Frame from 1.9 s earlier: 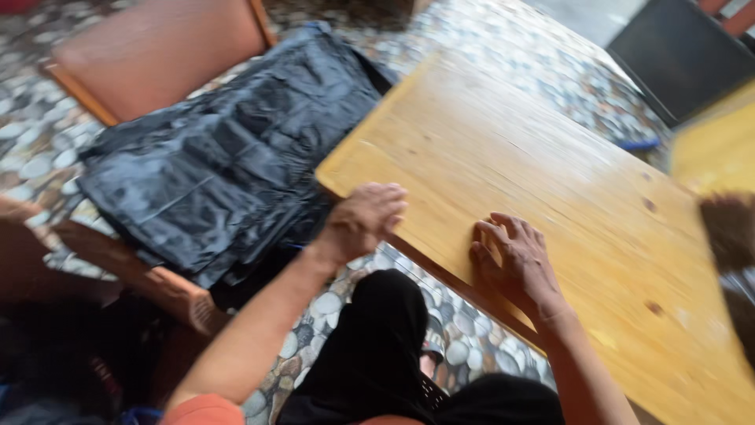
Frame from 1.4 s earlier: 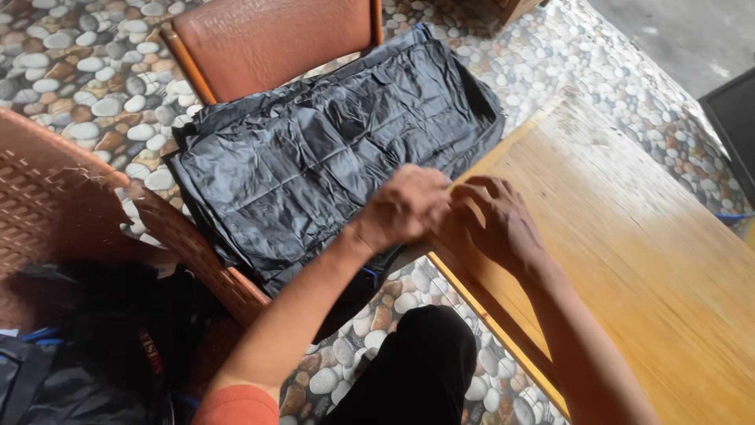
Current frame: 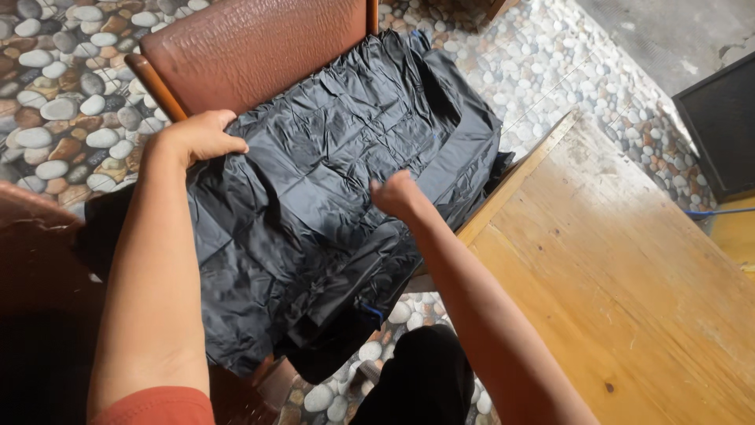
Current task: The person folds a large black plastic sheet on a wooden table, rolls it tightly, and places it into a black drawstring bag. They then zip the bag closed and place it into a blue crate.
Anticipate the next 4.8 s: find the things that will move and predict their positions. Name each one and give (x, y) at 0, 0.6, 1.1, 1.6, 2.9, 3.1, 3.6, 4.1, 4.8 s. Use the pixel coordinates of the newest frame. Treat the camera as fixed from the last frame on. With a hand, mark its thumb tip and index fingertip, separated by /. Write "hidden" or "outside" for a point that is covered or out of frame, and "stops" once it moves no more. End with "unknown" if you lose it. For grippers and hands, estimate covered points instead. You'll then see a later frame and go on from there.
black plastic sheet: (316, 189) (316, 197) (316, 210) (441, 221) outside outside stops
feather duster with blue handle: outside outside outside outside outside outside outside outside (713, 327)
left hand: (256, 148)/(241, 135) (249, 161)/(235, 149) (232, 168)/(230, 152) (336, 128)/(343, 105) (636, 291)/(629, 242) (574, 268)/(546, 207) (570, 262)/(552, 210) (569, 261)/(550, 211) (551, 235)/(544, 204)
right hand: (389, 196)/(373, 177) (378, 183)/(398, 211) (370, 174)/(382, 173) (506, 185)/(515, 179) outside outside outside outside outside/(693, 410)

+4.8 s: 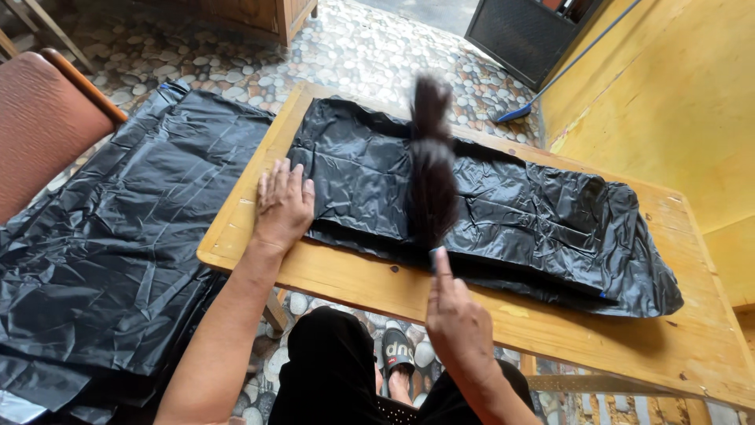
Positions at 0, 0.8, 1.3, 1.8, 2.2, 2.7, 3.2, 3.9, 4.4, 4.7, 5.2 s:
black plastic sheet: (474, 210) (474, 210) (474, 210) (474, 210) (474, 210) (477, 211) (471, 208) (495, 151) (482, 192) (468, 209) (475, 215)
feather duster with blue handle: (433, 183) (682, 238) (710, 253) (372, 208) (699, 265) (713, 256) (716, 223) (716, 223) (716, 223) (716, 223) (718, 268)
left hand: (311, 184)/(301, 165) (317, 200)/(315, 177) (317, 198)/(314, 175) (322, 192)/(294, 166) (325, 201)/(306, 173) (321, 156)/(280, 141) (332, 146)/(305, 151) (330, 105)/(333, 84) (299, 145)/(306, 144) (265, 167)/(300, 166) (303, 212)/(292, 177)
right hand: (433, 285)/(443, 248) (650, 377)/(681, 345) (655, 360)/(686, 332) (424, 312)/(413, 273) (689, 356)/(705, 334) (699, 336)/(724, 335) (628, 214)/(648, 216) (657, 193)/(662, 175) (657, 251)/(657, 233) (672, 298)/(643, 260) (720, 348)/(733, 368)

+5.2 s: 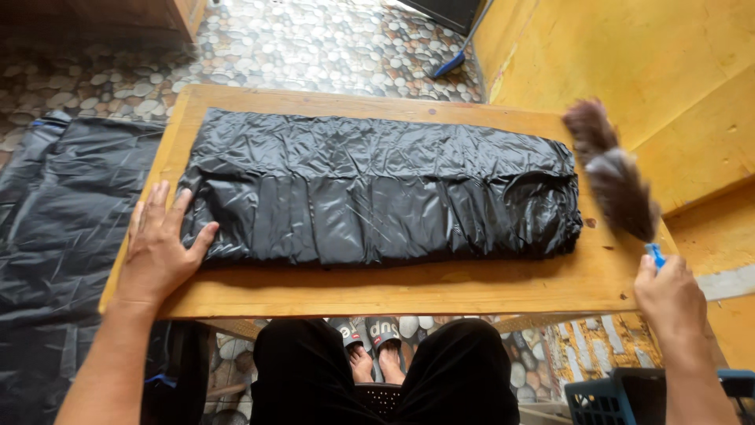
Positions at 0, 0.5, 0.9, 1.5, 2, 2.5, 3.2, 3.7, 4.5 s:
feather duster with blue handle: (619, 189) (314, 253) (227, 249) (587, 210) (599, 217) (233, 240) (335, 217) (612, 196) (624, 182)
left hand: (210, 229)/(189, 193) (216, 238)/(198, 213) (190, 233)/(168, 203) (249, 252)/(234, 221) (233, 240)/(220, 220) (209, 235)/(188, 207) (227, 239)/(204, 213) (229, 238)/(205, 216) (222, 169)/(183, 196)
right hand: (645, 258)/(660, 272) (398, 331)/(382, 293) (320, 319)/(309, 281) (592, 291)/(589, 262) (578, 287)/(585, 260) (300, 321)/(291, 280) (383, 301)/(376, 267) (627, 259)/(633, 243) (620, 228)/(650, 228)

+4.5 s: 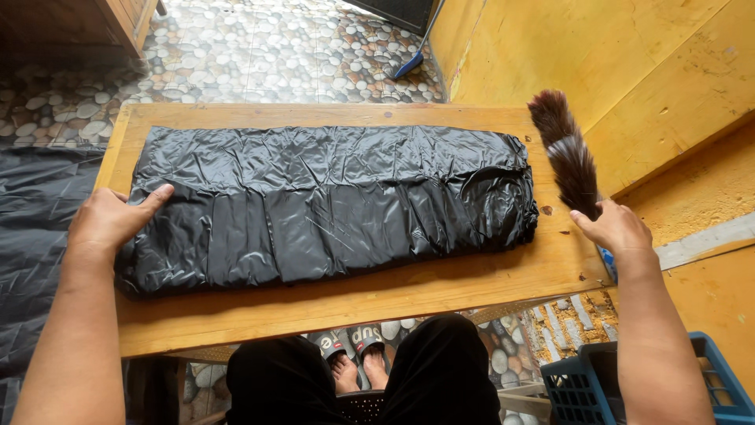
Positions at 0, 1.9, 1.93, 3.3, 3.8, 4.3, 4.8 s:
black plastic sheet: (333, 203) (332, 207) (339, 209) (334, 205) (330, 208) (321, 220) (332, 219)
left hand: (172, 188)/(132, 220) (139, 206)/(150, 204) (143, 214)/(156, 216) (285, 282)/(304, 221) (252, 256)/(291, 239) (216, 260)/(263, 241) (241, 258)/(256, 251)
right hand: (573, 211)/(600, 208) (547, 189)/(528, 192) (539, 200)/(525, 199) (420, 241)/(399, 223) (515, 262)/(456, 221) (532, 262)/(528, 220) (543, 218)/(545, 223)

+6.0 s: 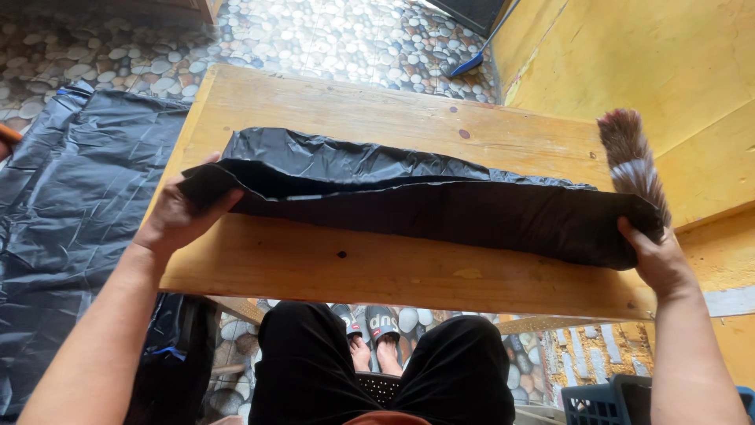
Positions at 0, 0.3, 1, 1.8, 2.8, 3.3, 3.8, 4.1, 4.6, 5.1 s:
black plastic sheet: (413, 201) (427, 193) (430, 196) (416, 200) (403, 201) (400, 200) (407, 203) (426, 206) (433, 200) (434, 204)
left hand: (232, 193)/(227, 171) (249, 167)/(245, 161) (255, 174)/(238, 161) (397, 197)/(381, 162) (330, 179)/(308, 152) (291, 169)/(257, 139) (283, 173)/(252, 141) (278, 168)/(254, 144) (237, 175)/(202, 166) (239, 186)/(216, 189)
right hand: (620, 222)/(619, 208) (607, 207)/(606, 213) (453, 207)/(457, 164) (409, 206)/(409, 176) (546, 199)/(550, 178) (553, 199)/(562, 178) (548, 186)/(556, 167) (321, 192)/(317, 159) (262, 198)/(258, 168) (263, 202)/(258, 169)

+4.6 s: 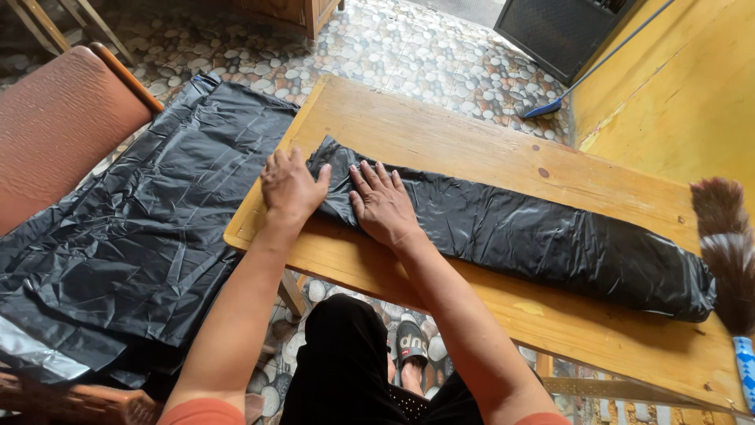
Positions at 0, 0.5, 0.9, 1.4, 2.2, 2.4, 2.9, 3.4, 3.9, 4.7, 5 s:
black plastic sheet: (507, 230) (507, 233) (506, 231) (517, 237) (520, 238) (521, 239) (525, 239) (524, 236) (520, 237) (532, 238) (540, 240)
left hand: (332, 171)/(303, 159) (333, 181)/(311, 180) (349, 174)/(309, 163) (348, 198)/(339, 151) (357, 212)/(368, 172) (360, 223)/(361, 171) (368, 214)/(361, 187) (368, 213)/(361, 188) (368, 214)/(340, 206) (398, 226)/(371, 200) (390, 230)/(387, 197)
right hand: (350, 196)/(350, 169) (348, 200)/(349, 170) (352, 199)/(347, 167) (350, 204)/(350, 177) (373, 184)/(364, 157) (373, 187)/(363, 165) (379, 185)/(364, 165) (386, 200)/(373, 171) (380, 211)/(371, 187) (376, 174)/(395, 176) (397, 175)/(400, 178)

